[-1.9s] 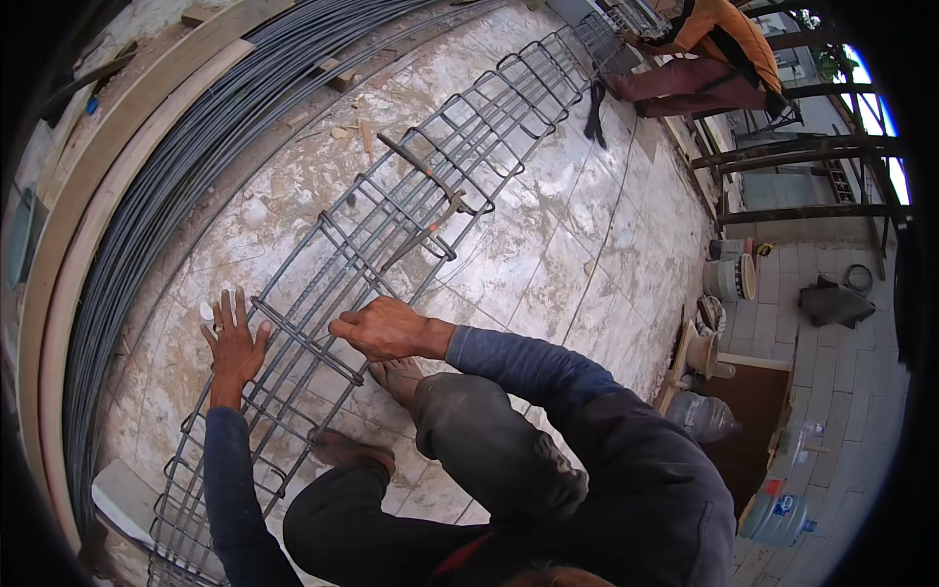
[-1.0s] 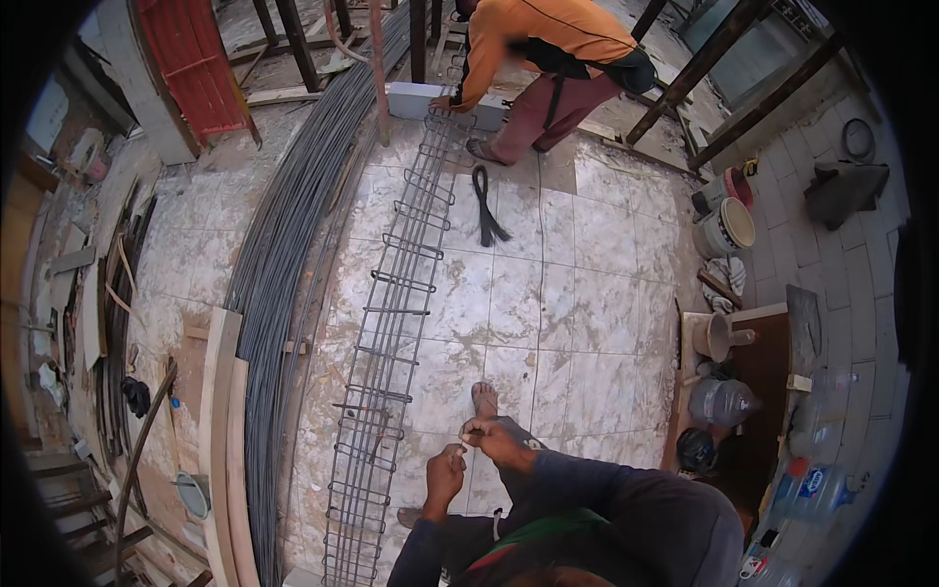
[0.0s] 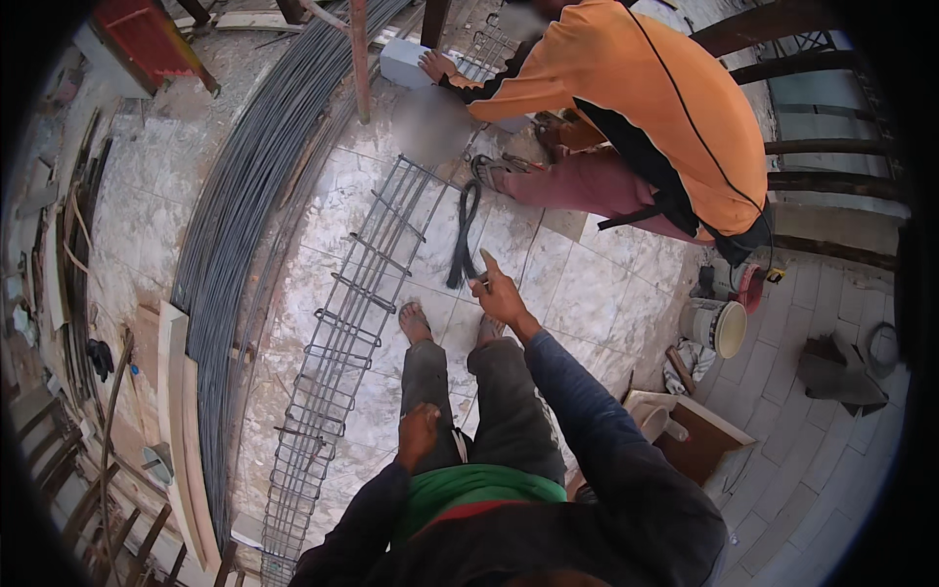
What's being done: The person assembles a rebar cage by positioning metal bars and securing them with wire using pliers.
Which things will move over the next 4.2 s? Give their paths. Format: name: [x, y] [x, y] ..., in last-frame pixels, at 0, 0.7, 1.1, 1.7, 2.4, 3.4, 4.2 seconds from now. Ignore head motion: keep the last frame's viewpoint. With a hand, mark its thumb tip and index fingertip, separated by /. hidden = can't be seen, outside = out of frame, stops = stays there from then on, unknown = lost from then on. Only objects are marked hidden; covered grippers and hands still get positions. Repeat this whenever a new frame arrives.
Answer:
left hand: [438, 411]/[437, 415] [487, 350]/[487, 346] [491, 346]/[493, 343] [484, 339]/[487, 340] stops
right hand: [474, 284]/[485, 252] [514, 111]/[524, 96] [518, 107]/[521, 97] [519, 108]/[521, 104] [513, 111]/[516, 112] [519, 119]/[517, 113] [521, 110]/[518, 106]

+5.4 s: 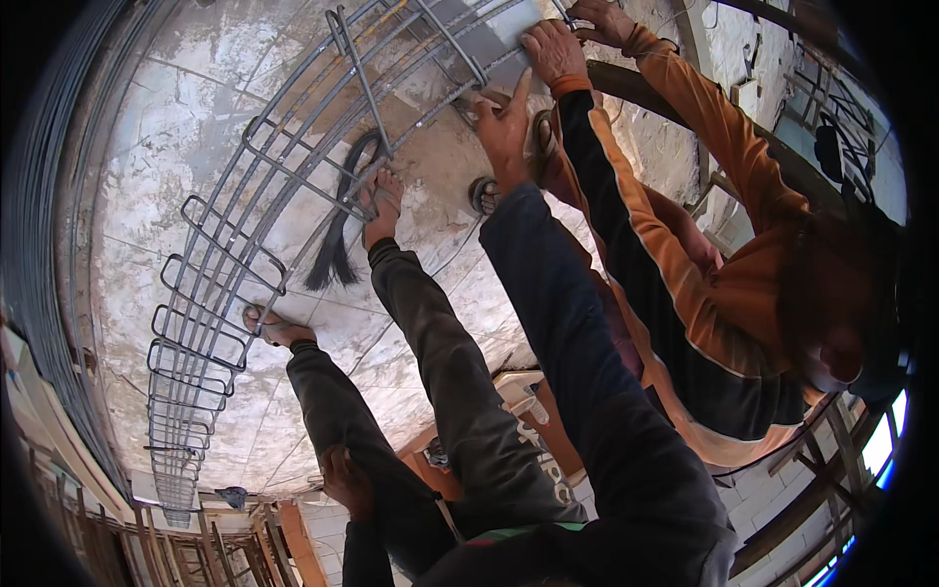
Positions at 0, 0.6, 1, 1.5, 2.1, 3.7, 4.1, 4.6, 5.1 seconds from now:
left hand: [344, 456]/[345, 452] [343, 452]/[344, 450] [329, 447]/[330, 442] [361, 464]/[361, 453] [343, 431]/[341, 423] [367, 457]/[368, 448] [373, 447]/[372, 436] [362, 444]/[363, 428] [360, 448]/[361, 431]
right hand: [491, 102]/[507, 66] [380, 334]/[384, 312] [465, 237]/[486, 187] [475, 349]/[472, 331] [506, 23]/[533, 28] outside [576, 2]/[569, 0] [581, 10]/[576, 8] [584, 4]/[599, 21]

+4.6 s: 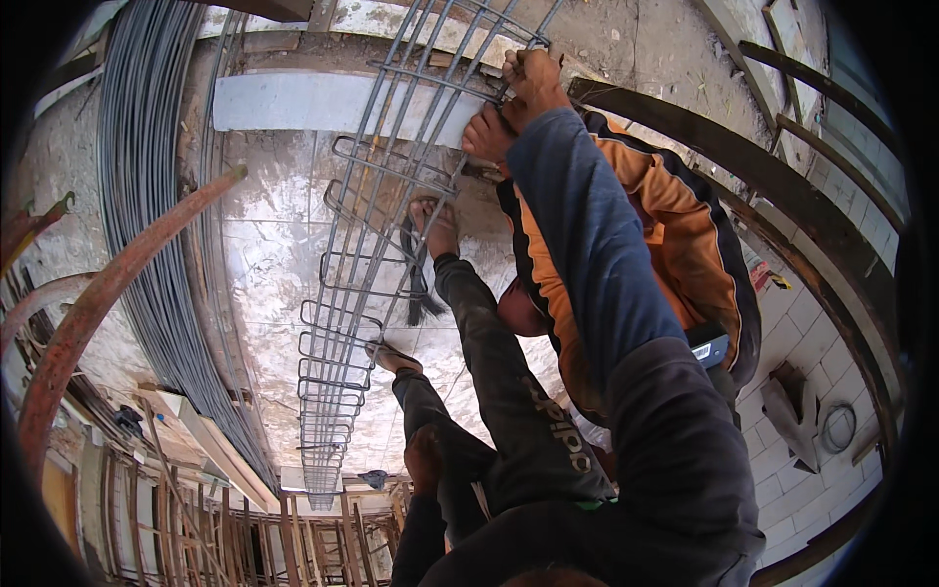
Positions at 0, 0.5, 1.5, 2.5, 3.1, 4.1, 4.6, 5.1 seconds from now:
left hand: [432, 439]/[433, 429] [431, 441]/[432, 430] [430, 429]/[433, 424] [434, 422]/[437, 414] [443, 426]/[443, 421] [410, 457]/[416, 450] [459, 470]/[461, 463] [474, 509]/[469, 509]
right hand: [520, 52]/[516, 49] [518, 45]/[545, 50] [525, 39]/[542, 50] [518, 47]/[526, 55] [521, 48]/[536, 49] [399, 435]/[396, 437] [430, 442]/[428, 442] [413, 580]/[404, 574]

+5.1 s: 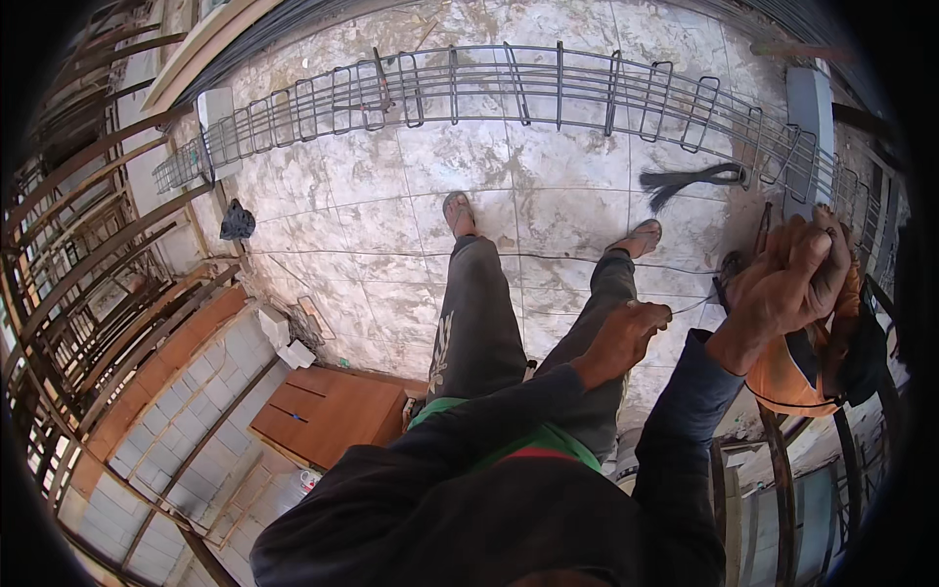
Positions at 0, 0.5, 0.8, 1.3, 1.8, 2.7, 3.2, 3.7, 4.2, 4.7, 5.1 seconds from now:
left hand: [658, 327]/[666, 318] [323, 315]/[323, 307] [303, 293]/[306, 288] [312, 175]/[306, 159] [329, 148]/[313, 128] [309, 149]/[289, 134] [288, 151]/[266, 145] [268, 148]/[249, 145] [273, 149]/[267, 144] [234, 254]/[229, 250] [227, 247]/[223, 247]
right hand: [823, 235]/[818, 208] [404, 240]/[400, 233] [450, 282]/[453, 281] [392, 330]/[400, 327] [360, 213]/[363, 208] [372, 177]/[378, 172] [372, 173]/[380, 168] [373, 179]/[380, 175] [366, 182]/[371, 179] [359, 173]/[364, 169] [379, 120]/[389, 115]

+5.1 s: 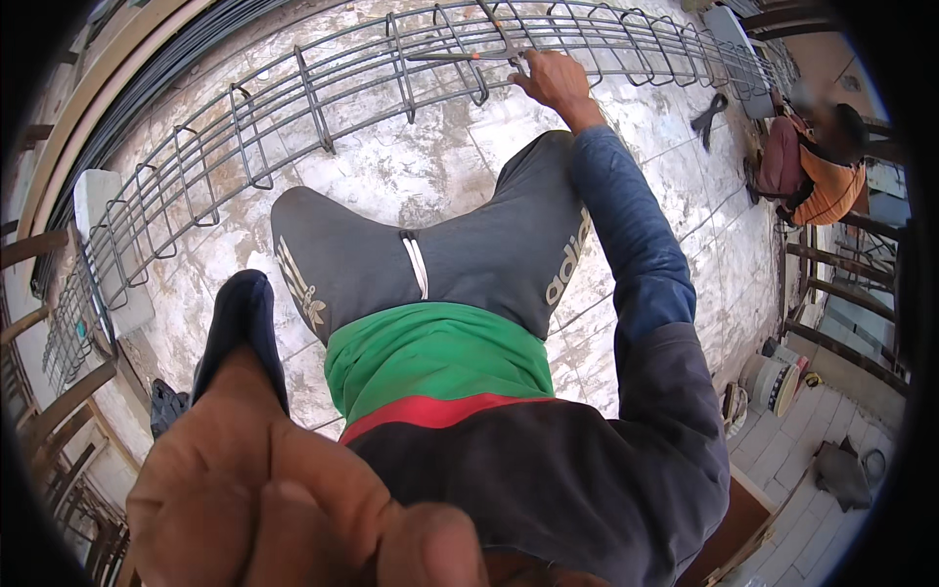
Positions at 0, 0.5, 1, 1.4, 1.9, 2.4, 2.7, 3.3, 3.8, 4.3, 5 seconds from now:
left hand: [378, 446]/[380, 449] [442, 171]/[442, 164] [406, 148]/[381, 139] [411, 124]/[413, 128] [396, 120]/[399, 133] [410, 118]/[399, 117] [424, 131]/[404, 134] [357, 184]/[348, 170] [393, 124]/[390, 110] [404, 125]/[401, 118] [426, 121]/[411, 120]
right hand: [518, 78]/[536, 68] [509, 55]/[506, 53] [558, 64]/[568, 58] [562, 137]/[562, 138] [518, 155]/[522, 143] [517, 156]/[521, 143] [520, 152]/[524, 142] [517, 119]/[524, 114] [420, 76]/[441, 74] [400, 85]/[412, 84] [398, 87]/[411, 90]

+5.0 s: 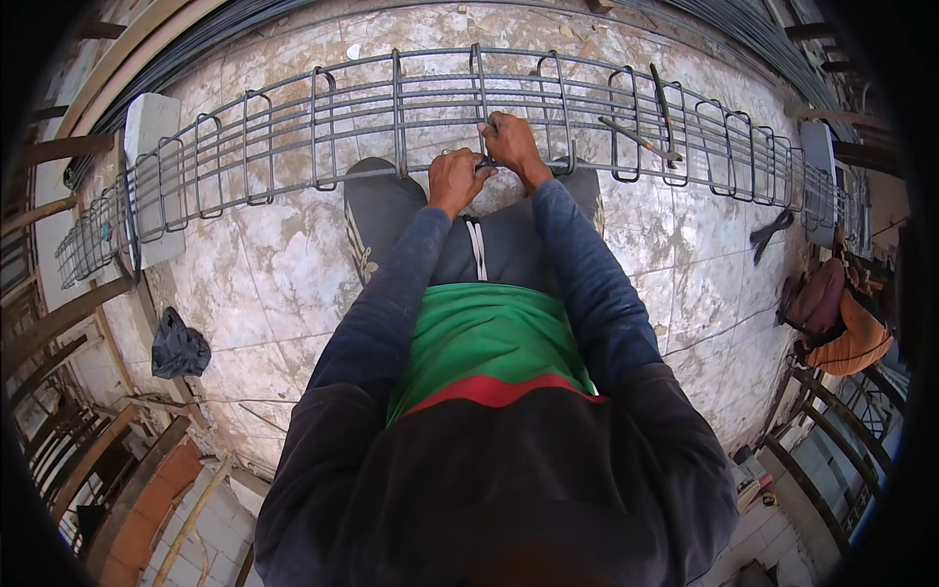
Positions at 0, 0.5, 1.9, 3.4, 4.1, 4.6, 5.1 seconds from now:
left hand: [498, 172]/[484, 164] [491, 170]/[484, 164] [490, 167]/[482, 158] [485, 134]/[478, 131] [494, 125]/[485, 123] [494, 121]/[485, 122] [487, 147]/[482, 148]
right hand: [480, 125]/[493, 130] [480, 124]/[488, 128] [512, 196]/[504, 189] [476, 162]/[473, 168] [478, 169]/[487, 166] [482, 166]/[484, 169] [487, 165]/[485, 172]

